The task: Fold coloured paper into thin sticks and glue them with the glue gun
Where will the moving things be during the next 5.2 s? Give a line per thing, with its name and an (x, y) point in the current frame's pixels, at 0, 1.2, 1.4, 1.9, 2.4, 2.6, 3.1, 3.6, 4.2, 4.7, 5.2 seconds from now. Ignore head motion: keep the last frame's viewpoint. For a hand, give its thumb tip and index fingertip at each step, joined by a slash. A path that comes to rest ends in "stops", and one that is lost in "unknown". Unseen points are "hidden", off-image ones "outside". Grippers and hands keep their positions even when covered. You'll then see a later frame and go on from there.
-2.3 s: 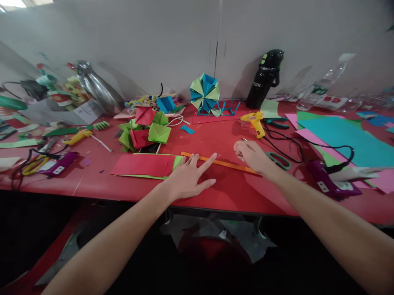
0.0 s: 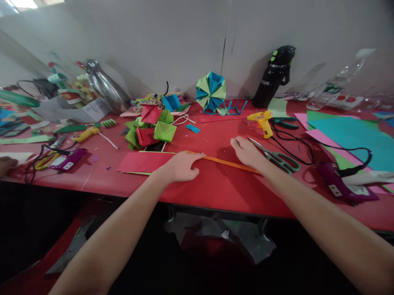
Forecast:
left hand: (195, 168)/(205, 155) (192, 169)/(205, 155) (192, 169)/(205, 155) (192, 170)/(206, 156) (192, 170)/(206, 157) (191, 171)/(206, 157) (191, 171)/(206, 157) (206, 175)/(210, 159) (203, 172)/(204, 157) stops
right hand: (231, 140)/(235, 148) (209, 172)/(205, 174) (210, 172)/(206, 174) (235, 134)/(242, 140) (229, 154)/(222, 151) (240, 147)/(238, 139) (235, 148)/(234, 131) (224, 178)/(212, 164) (222, 179)/(214, 163) (237, 183)/(233, 166) (261, 185)/(256, 173)

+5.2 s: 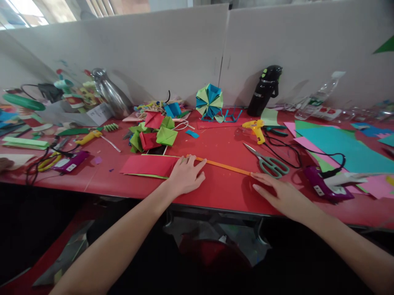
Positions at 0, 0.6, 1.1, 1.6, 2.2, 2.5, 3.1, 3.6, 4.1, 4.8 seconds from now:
orange folded paper strip: (225, 166) (225, 166) (224, 166) (225, 166) (223, 164) (225, 161) (226, 173) (232, 176) (223, 175) (226, 178)
left hand: (203, 172)/(205, 160) (213, 178)/(216, 163) (205, 172)/(207, 160) (204, 168)/(205, 158) (199, 158)/(200, 159) (200, 156)/(200, 158) (214, 181)/(213, 182) (233, 182)/(229, 188) (231, 176)/(226, 178) (231, 185)/(230, 181)
right hand: (255, 186)/(250, 175) (214, 188)/(216, 167) (240, 189)/(241, 171) (256, 182)/(252, 174) (260, 172)/(250, 170) (263, 165)/(255, 162) (262, 152)/(265, 145) (245, 155)/(244, 160) (234, 165)/(235, 168) (231, 175)/(230, 178)

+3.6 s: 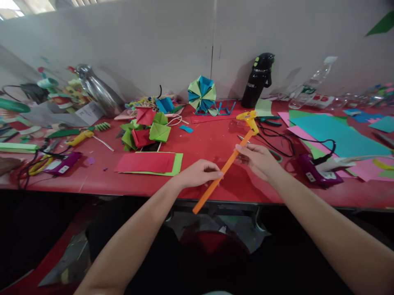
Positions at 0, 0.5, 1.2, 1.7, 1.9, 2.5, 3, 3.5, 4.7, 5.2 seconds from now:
orange folded paper strip: (225, 168) (216, 168) (220, 171) (219, 171) (218, 170) (218, 168) (220, 168) (222, 168) (215, 163) (215, 168)
left hand: (226, 174)/(222, 180) (224, 169)/(219, 171) (225, 177)/(224, 173) (224, 173)/(223, 172) (223, 170)/(221, 170) (225, 170)/(221, 165) (227, 174)/(222, 166) (228, 173)/(222, 165) (219, 160)/(216, 162) (217, 164)/(215, 166)
right hand: (237, 146)/(237, 152) (227, 157)/(228, 160) (225, 168)/(224, 171) (231, 163)/(232, 163) (239, 155)/(241, 160) (228, 159)/(226, 162) (224, 164)/(222, 165) (228, 166)/(227, 167) (219, 169)/(222, 175) (221, 173)/(223, 178)

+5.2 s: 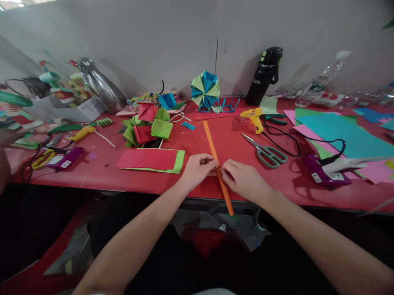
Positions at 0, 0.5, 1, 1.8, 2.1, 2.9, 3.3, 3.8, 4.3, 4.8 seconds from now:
orange folded paper strip: (217, 166) (217, 164) (219, 153) (219, 161) (219, 165) (208, 165) (219, 153) (241, 155) (233, 159) (224, 167)
left hand: (220, 162)/(218, 163) (218, 159)/(216, 161) (220, 151)/(218, 151) (218, 151)/(214, 151) (217, 155)/(213, 158) (190, 152)/(197, 154) (185, 152)/(195, 152) (210, 160)/(213, 154) (217, 165)/(213, 158) (201, 159)/(196, 151)
right hand: (224, 172)/(225, 176) (225, 167)/(231, 175) (228, 165)/(231, 173) (224, 175)/(230, 181) (223, 178)/(229, 183) (237, 170)/(241, 173) (246, 150)/(244, 148) (239, 152)/(239, 158) (236, 153)/(235, 155) (234, 157)/(234, 159)

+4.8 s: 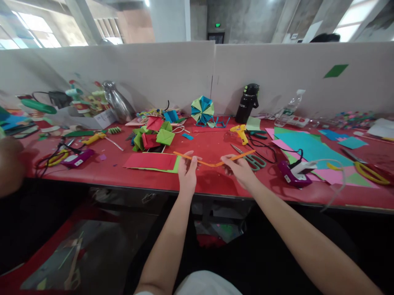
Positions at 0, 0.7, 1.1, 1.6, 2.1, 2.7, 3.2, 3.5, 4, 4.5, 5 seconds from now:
orange folded paper strip: (214, 166) (209, 166) (211, 171) (213, 171) (215, 164) (212, 158) (211, 159) (211, 159) (209, 160) (209, 160) (207, 163)
left hand: (197, 157)/(193, 153) (206, 160)/(203, 160) (212, 164)/(207, 160) (217, 169)/(212, 165) (212, 163)/(209, 156) (217, 167)/(214, 161) (218, 168)/(215, 162) (218, 169)/(215, 163) (218, 168)/(213, 161) (217, 170)/(215, 163) (211, 161)/(213, 163)
right hand: (222, 158)/(223, 161) (215, 180)/(211, 174) (215, 181)/(206, 173) (216, 178)/(214, 177) (217, 173)/(220, 183) (221, 165)/(225, 177) (220, 167)/(223, 177) (219, 167)/(222, 177) (219, 169)/(222, 178) (218, 169)/(222, 178) (217, 170)/(225, 176)

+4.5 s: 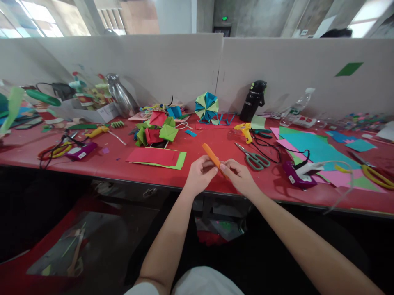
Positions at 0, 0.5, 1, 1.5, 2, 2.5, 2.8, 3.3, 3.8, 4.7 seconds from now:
orange folded paper strip: (213, 157) (210, 160) (205, 159) (205, 159) (197, 154) (212, 157) (202, 143) (209, 144) (215, 145) (216, 145)
scissors with grey-green handles: (252, 157) (252, 157) (252, 157) (252, 157) (250, 156) (245, 155) (242, 163) (227, 171) (226, 169) (226, 167)
left hand: (221, 168)/(218, 160) (214, 158)/(216, 160) (204, 155)/(207, 157) (203, 154)/(206, 157) (193, 153)/(191, 147) (193, 154)/(186, 151) (186, 152)/(178, 153) (193, 153)/(185, 154) (197, 154)/(188, 156) (197, 154)/(189, 156)
right hand: (221, 166)/(225, 176) (220, 167)/(228, 174) (218, 177)/(218, 174) (217, 179)/(218, 174) (252, 164)/(258, 166) (246, 164)/(245, 163) (239, 168)/(242, 172) (222, 175)/(229, 178) (222, 171)/(229, 177) (222, 171)/(228, 177)

